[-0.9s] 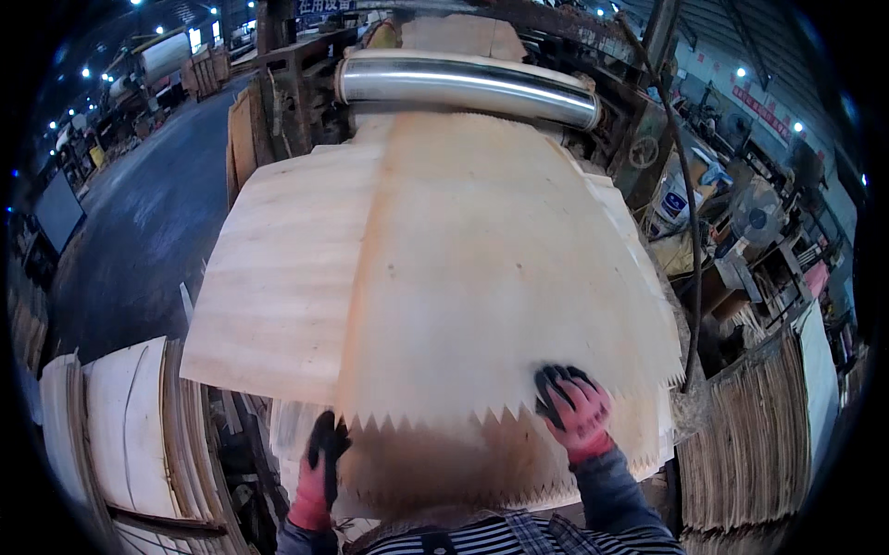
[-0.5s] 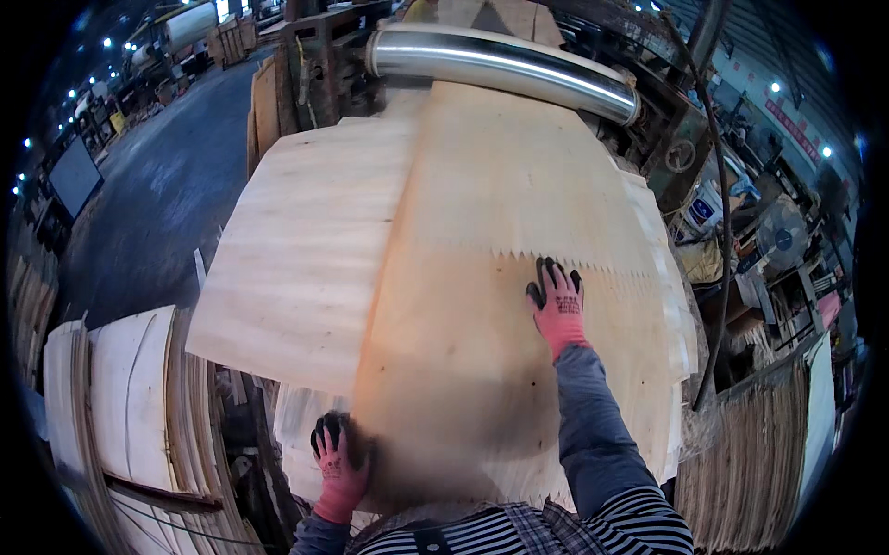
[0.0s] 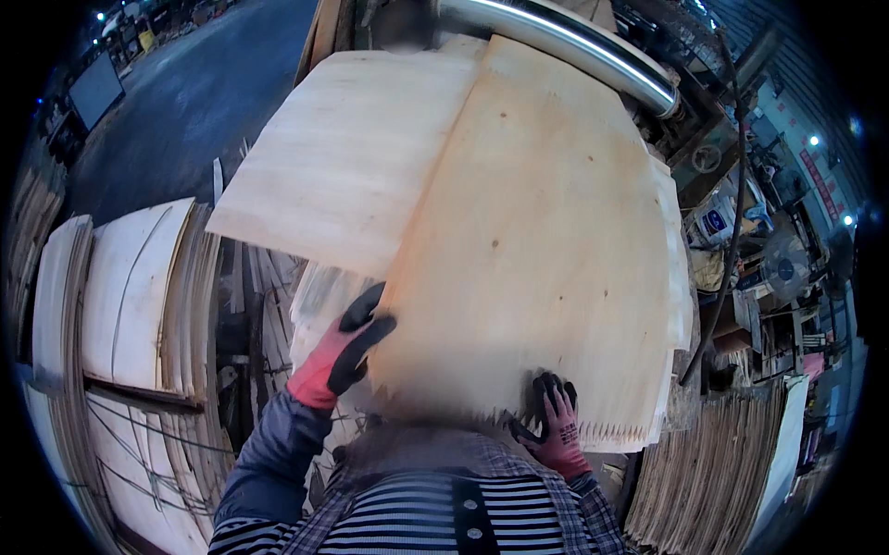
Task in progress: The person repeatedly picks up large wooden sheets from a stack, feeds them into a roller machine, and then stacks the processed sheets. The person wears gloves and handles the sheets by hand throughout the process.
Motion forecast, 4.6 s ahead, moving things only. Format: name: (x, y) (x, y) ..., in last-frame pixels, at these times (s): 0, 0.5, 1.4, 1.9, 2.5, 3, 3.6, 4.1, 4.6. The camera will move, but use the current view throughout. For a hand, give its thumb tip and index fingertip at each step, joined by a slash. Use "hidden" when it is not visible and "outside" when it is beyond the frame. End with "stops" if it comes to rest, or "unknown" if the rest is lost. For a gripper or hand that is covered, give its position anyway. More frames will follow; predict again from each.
wooden veneer sheet with serrated ends: (528, 229) (550, 240) (569, 114) hidden hidden hidden hidden hidden hidden
wooden veneer sheet with serrated ends: hidden (425, 287) (425, 287) (543, 225) (586, 178) (621, 101) (583, 68) hidden hidden
wooden veneer sheet with serrated ends: hidden hidden hidden hidden hidden (521, 283) (569, 246) (555, 184) (584, 113)
left hand: (393, 323)/(398, 292) (420, 348)/(405, 298) (408, 349)/(409, 325) (422, 346)/(429, 306) (357, 320)/(354, 284) (380, 355)/(357, 313) (462, 388)/(456, 314) (399, 356)/(387, 317) (377, 345)/(365, 319)
right hand: (521, 434)/(546, 387) (517, 442)/(546, 398) (560, 238)/(572, 210) (516, 440)/(535, 401) (556, 417)/(570, 385) (542, 234)/(557, 209) (531, 439)/(561, 404) (573, 378)/(590, 351) (538, 242)/(553, 215)

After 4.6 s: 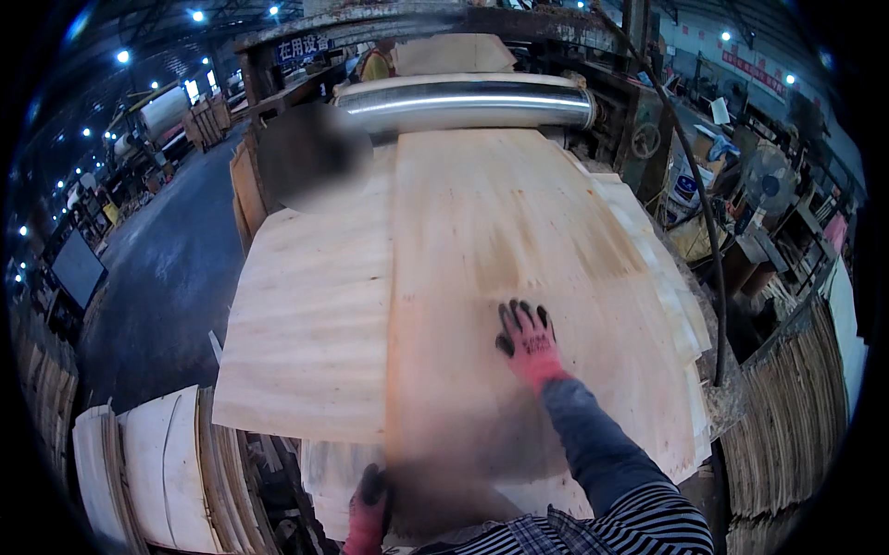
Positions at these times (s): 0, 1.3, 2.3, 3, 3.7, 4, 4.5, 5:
wooden veneer sheet with serrated ends: (507, 388) (511, 296) (523, 306) (521, 309) (525, 316) (522, 308) (535, 317) (535, 317)
long dark metal rod: (699, 178) (699, 178) (699, 178) (699, 178) (699, 178) (699, 178) (699, 178) (700, 225)
left hand: (387, 490)/(371, 471) (413, 461)/(387, 426) (400, 476)/(405, 467) (403, 475)/(407, 470) (407, 466)/(407, 459) (375, 457)/(374, 449) (624, 478)/(625, 453) (720, 363)/(705, 343)
right hand: (500, 348)/(503, 316) (539, 487)/(550, 442) (522, 488)/(539, 449) (518, 489)/(537, 454) (525, 487)/(547, 453) outside/(629, 543) (685, 550)/(716, 523) (755, 471)/(762, 456)

